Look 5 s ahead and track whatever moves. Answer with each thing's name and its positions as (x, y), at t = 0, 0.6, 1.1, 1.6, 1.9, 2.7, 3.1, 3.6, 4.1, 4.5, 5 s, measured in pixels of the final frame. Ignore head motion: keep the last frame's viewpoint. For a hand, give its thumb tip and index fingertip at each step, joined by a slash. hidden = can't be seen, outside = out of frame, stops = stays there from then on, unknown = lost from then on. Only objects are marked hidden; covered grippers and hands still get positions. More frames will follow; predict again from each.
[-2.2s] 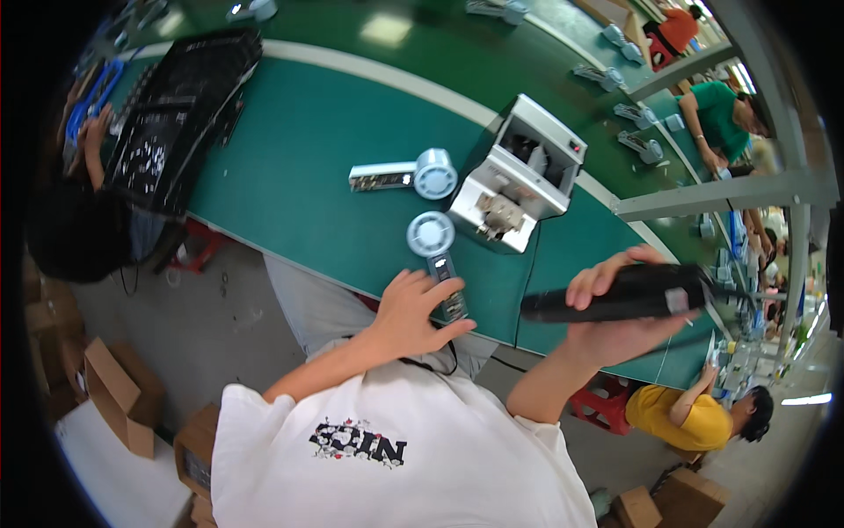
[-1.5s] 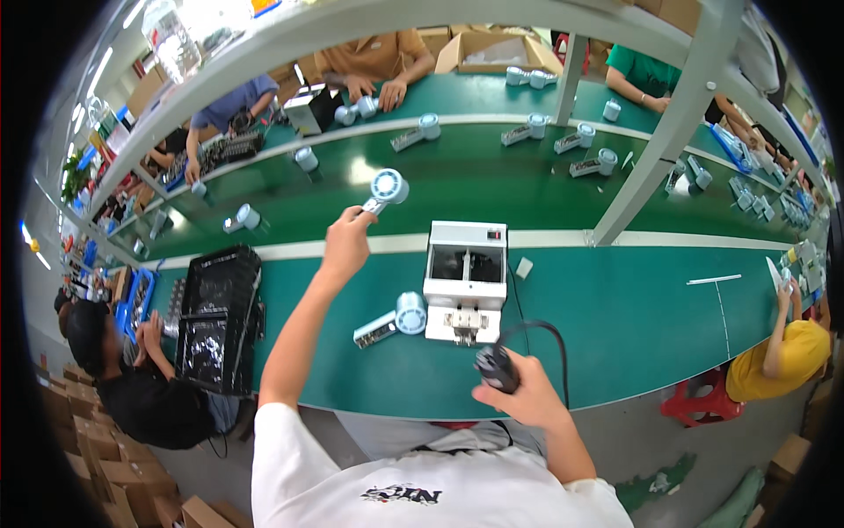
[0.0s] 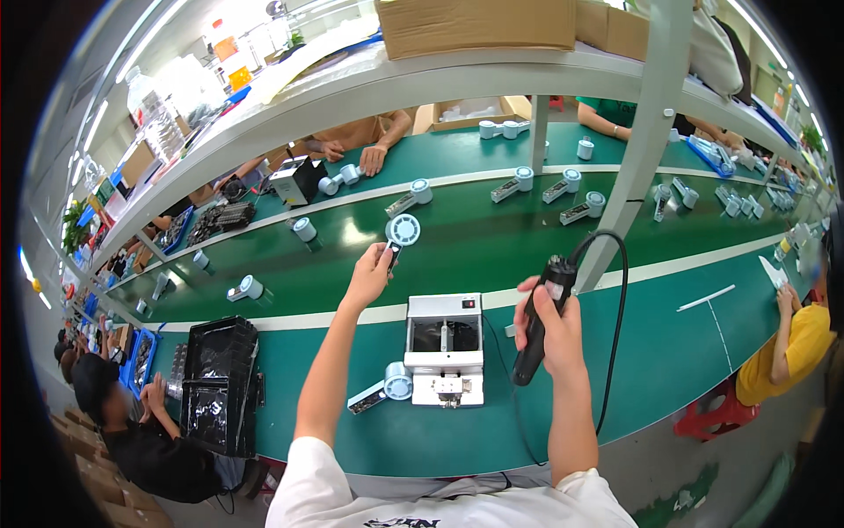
black corded electric screwdriver: (543, 317) (504, 300) (483, 305) (475, 310) (469, 312) (460, 315) (471, 321) (476, 326) stops
light blue handheld fan: (398, 243) (410, 264) (409, 265) (412, 266) (407, 264) (405, 266) (412, 268) (418, 270) stops
left hand: (391, 253)/(392, 250) (409, 291)/(394, 264) (406, 293)/(393, 267) (406, 293)/(394, 268) (401, 293)/(389, 269) (402, 293)/(391, 271) (407, 294)/(394, 270) (413, 297)/(400, 272) stops
right hand: (535, 286)/(522, 292) (516, 255)/(487, 258) (504, 253)/(470, 262) (492, 253)/(455, 263) (502, 252)/(454, 256) (489, 264)/(452, 267) (466, 276)/(464, 280) (484, 268)/(470, 279) (467, 288)/(461, 260) (470, 292)/(465, 250) (469, 293)/(463, 250)

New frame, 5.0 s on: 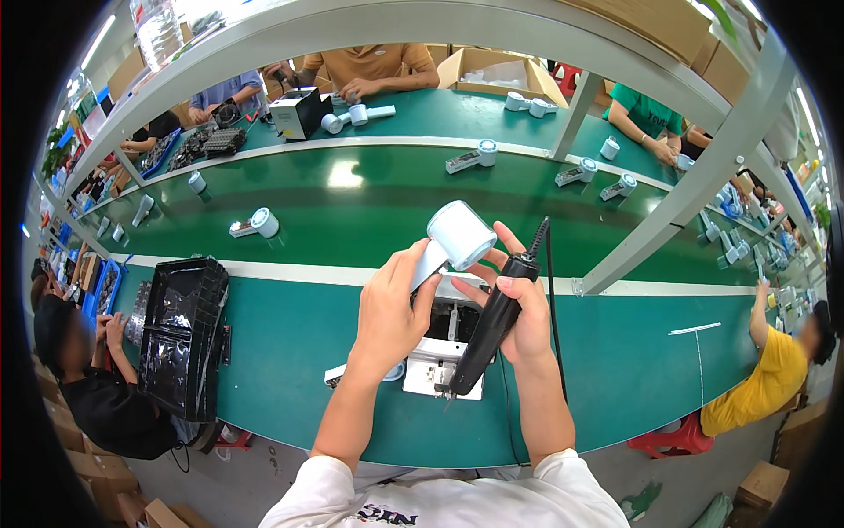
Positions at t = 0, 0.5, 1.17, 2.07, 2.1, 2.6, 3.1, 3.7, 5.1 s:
black corded electric screwdriver: (494, 323) (493, 324) (494, 324) (493, 322) (493, 322) (495, 325) (496, 321) (488, 324) (462, 322)
light blue handheld fan: (450, 244) (454, 247) (460, 251) (454, 248) (453, 248) (458, 252) (462, 258) (463, 258) hidden
right hand: (504, 282)/(497, 227) (504, 281)/(497, 227) (503, 280)/(496, 226) (505, 269)/(501, 271) (505, 269)/(501, 273) (519, 270)/(512, 273) (533, 278)/(519, 271) (507, 291)/(502, 279) (493, 282)/(490, 248)

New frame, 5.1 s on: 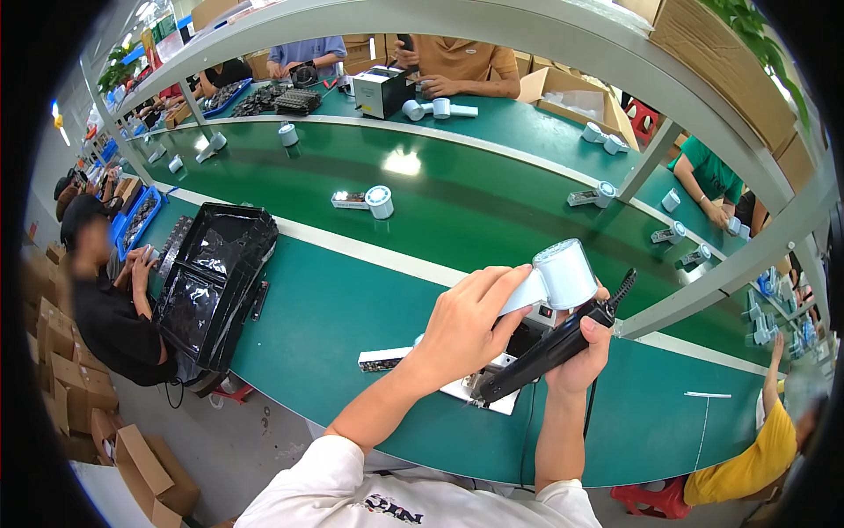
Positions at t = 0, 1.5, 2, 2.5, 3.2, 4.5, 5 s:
black corded electric screwdriver: (547, 351) (529, 344) (523, 343) (517, 341) (508, 339) (492, 333) (485, 331)
light blue handheld fan: hidden hidden (520, 269) (513, 268) (503, 263) (485, 255) (480, 254)
right hand: (590, 321)/(588, 286) (565, 314)/(569, 279) (559, 311)/(563, 277) (557, 307)/(563, 271) (548, 303)/(553, 268) (525, 296)/(534, 267) (516, 295)/(523, 266)

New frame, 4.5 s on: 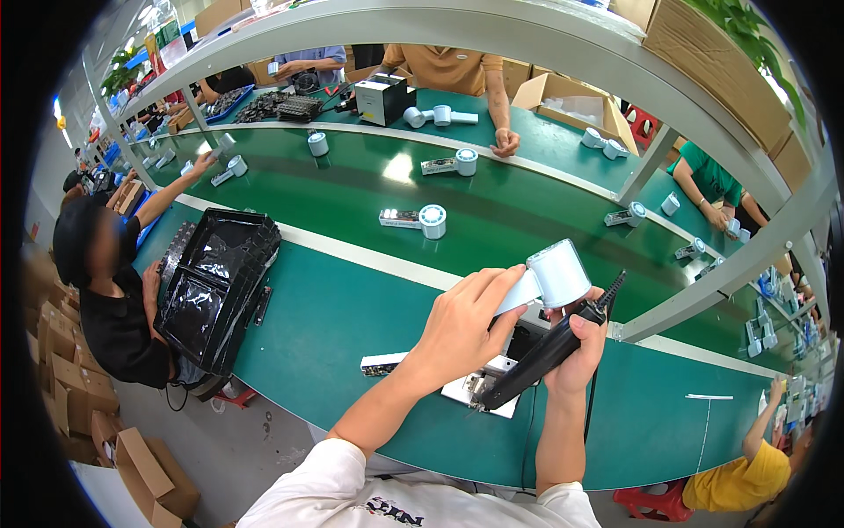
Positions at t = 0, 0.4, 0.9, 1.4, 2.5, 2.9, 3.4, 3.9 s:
black corded electric screwdriver: (546, 354) (539, 352) (536, 351) (530, 349) (526, 349) (528, 350) (534, 346) (525, 348)
light blue handheld fan: (543, 281) (538, 280) (533, 278) (526, 274) hidden hidden (511, 274) (501, 272)
right hand: (578, 319)/(582, 289) (571, 317)/(573, 288) (566, 315)/(569, 284) (558, 314)/(559, 293) (555, 311)/(558, 291) (556, 303)/(559, 288) (575, 292)/(569, 283) (557, 286)/(555, 282)

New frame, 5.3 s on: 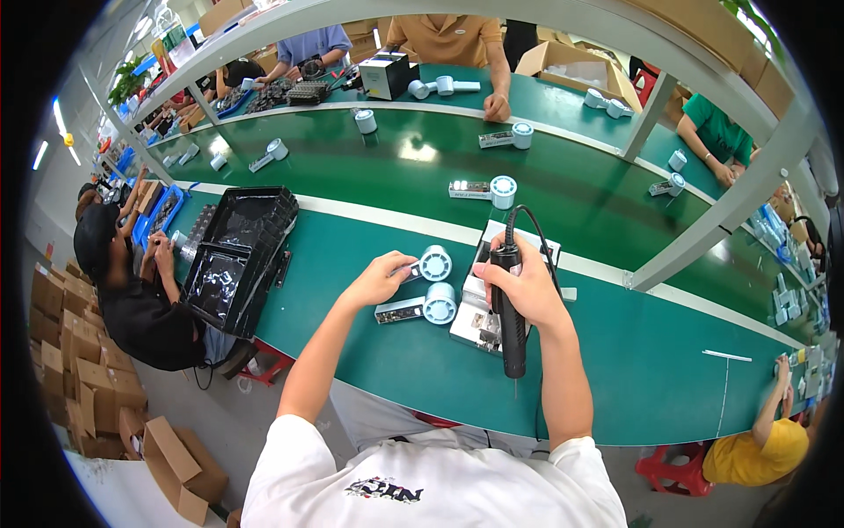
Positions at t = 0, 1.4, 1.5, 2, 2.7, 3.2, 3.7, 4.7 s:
black corded electric screwdriver: (509, 308) (512, 311) (512, 311) (513, 310) (512, 314) (564, 354) (569, 401) (582, 382)
light blue handheld fan: (423, 267) (395, 287) (394, 288) (389, 283) stops
light blue handheld fan: (487, 190) (487, 190) (487, 190) (487, 190) (484, 172) (426, 418) (439, 397) (441, 386)
left hand: (408, 269)/(416, 262) (381, 292)/(389, 280) (381, 292)/(389, 279) (412, 239)/(416, 215) (467, 185)/(468, 147) (444, 402)/(428, 364) (455, 432)/(447, 404) (461, 436)/(456, 406)
right hand: (479, 270)/(493, 252) (481, 270)/(495, 255) (480, 270)/(494, 255) (483, 273)/(501, 257) (484, 275)/(500, 257) (553, 306)/(580, 295) (589, 389)/(626, 364) (632, 407)/(597, 330)

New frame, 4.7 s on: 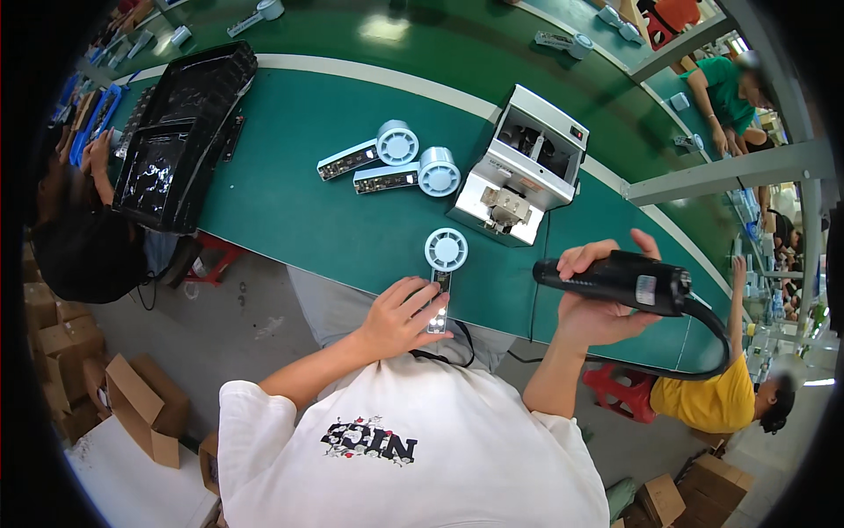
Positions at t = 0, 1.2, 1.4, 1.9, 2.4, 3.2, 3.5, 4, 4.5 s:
black corded electric screwdriver: (616, 281) (581, 264) (568, 259) (556, 254) (553, 267) (544, 269) (561, 272) (602, 193) (600, 340)
light blue handheld fan: (442, 272) (444, 259) (445, 259) (446, 260) (446, 260) (445, 260) (451, 260) stops
left hand: (447, 333)/(445, 296) (466, 315)/(462, 281) (468, 314)/(462, 281) (467, 314)/(463, 282) (467, 316)/(462, 282) (466, 314)/(460, 282) (460, 317)/(462, 284) (476, 310)/(469, 278) (475, 309)/(470, 278)
right hand: (671, 319)/(633, 227) (662, 307)/(580, 210) (647, 303)/(564, 210) (631, 296)/(551, 210) (612, 323)/(539, 227) (612, 322)/(523, 230) (642, 309)/(552, 223) (685, 224)/(590, 149) (657, 392)/(609, 298)

